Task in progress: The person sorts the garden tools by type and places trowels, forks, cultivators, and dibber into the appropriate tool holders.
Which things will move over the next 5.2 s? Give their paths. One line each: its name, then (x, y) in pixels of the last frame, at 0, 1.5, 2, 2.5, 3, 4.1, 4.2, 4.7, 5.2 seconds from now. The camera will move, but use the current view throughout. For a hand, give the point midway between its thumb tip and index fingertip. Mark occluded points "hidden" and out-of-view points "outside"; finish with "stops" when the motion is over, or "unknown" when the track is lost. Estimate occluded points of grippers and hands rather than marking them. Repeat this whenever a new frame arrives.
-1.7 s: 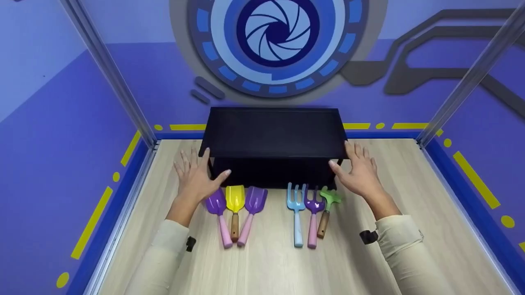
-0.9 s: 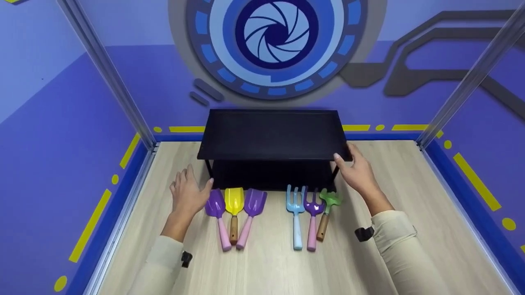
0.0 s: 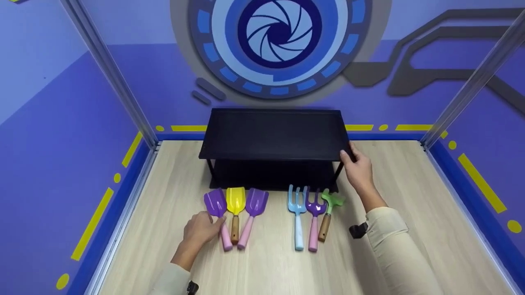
purple trowel with pink handle: (220, 216) (218, 215) (215, 209) (213, 205) (217, 197) (224, 173) (225, 170) (227, 159) (233, 151)
left hand: (222, 225) (223, 221) (221, 216) (220, 211) (224, 203) (231, 182) (232, 179) (234, 167) (240, 158)

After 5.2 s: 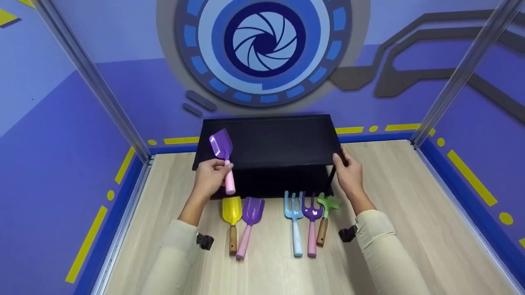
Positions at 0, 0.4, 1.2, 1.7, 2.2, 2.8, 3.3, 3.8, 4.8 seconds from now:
purple trowel with pink handle: (226, 161) (231, 158) (234, 145) (235, 140) stops
left hand: (234, 168) (236, 163) (239, 151) (239, 146) (238, 144) (237, 144) (236, 144) (232, 143) (217, 182)

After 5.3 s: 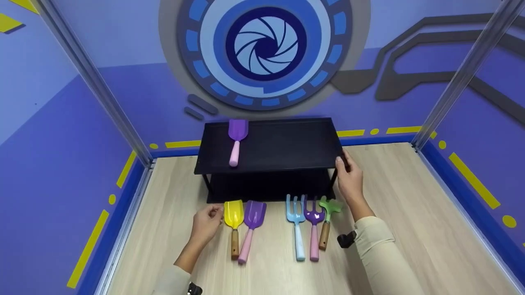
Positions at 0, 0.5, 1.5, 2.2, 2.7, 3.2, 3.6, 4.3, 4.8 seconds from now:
left hand: (227, 212) (234, 231) (234, 238) (232, 235) (239, 238) (237, 238) (236, 237) (236, 239) (242, 234)

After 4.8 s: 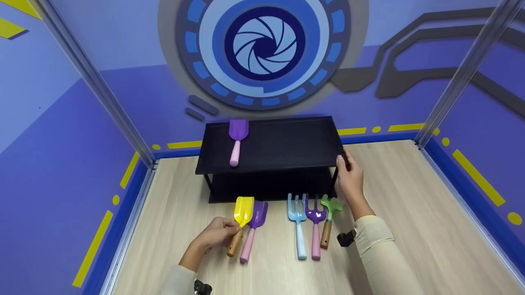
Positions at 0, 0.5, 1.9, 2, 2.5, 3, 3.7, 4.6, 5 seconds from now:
yellow trowel with wooden handle: (240, 226) (255, 220) (267, 159) (267, 157) (269, 149) (269, 142) stops
left hand: (243, 233) (257, 225) (271, 165) (272, 162) (272, 156) (273, 148) (272, 142) stops

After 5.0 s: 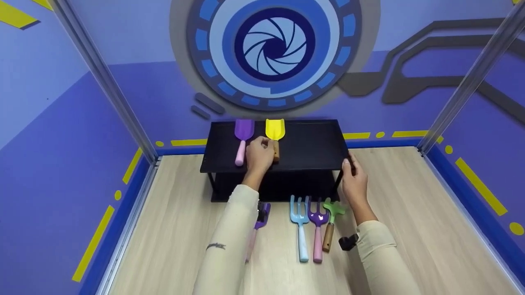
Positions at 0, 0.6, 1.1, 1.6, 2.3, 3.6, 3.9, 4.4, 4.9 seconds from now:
purple trowel with pink handle: (256, 229) (256, 229) (256, 229) (256, 229) (256, 230) (255, 227) (253, 227) (257, 224) (272, 219)
left hand: (275, 144) (273, 154) (266, 203) (253, 227) (257, 242) (254, 239) (252, 239) (257, 237) (272, 233)

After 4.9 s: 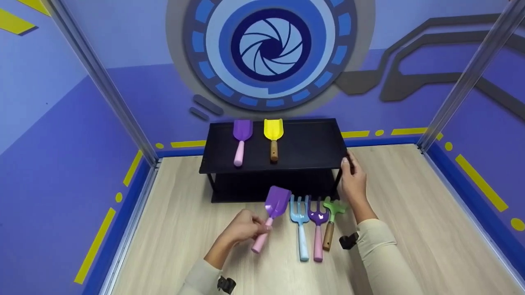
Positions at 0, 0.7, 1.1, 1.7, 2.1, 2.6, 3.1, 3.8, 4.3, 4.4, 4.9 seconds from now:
purple trowel with pink handle: (271, 219) (290, 203) (297, 179) (305, 160) (311, 151) (310, 145) (307, 140) stops
left hand: (271, 233) (292, 217) (301, 193) (308, 172) (312, 159) (312, 153) (310, 148) stops

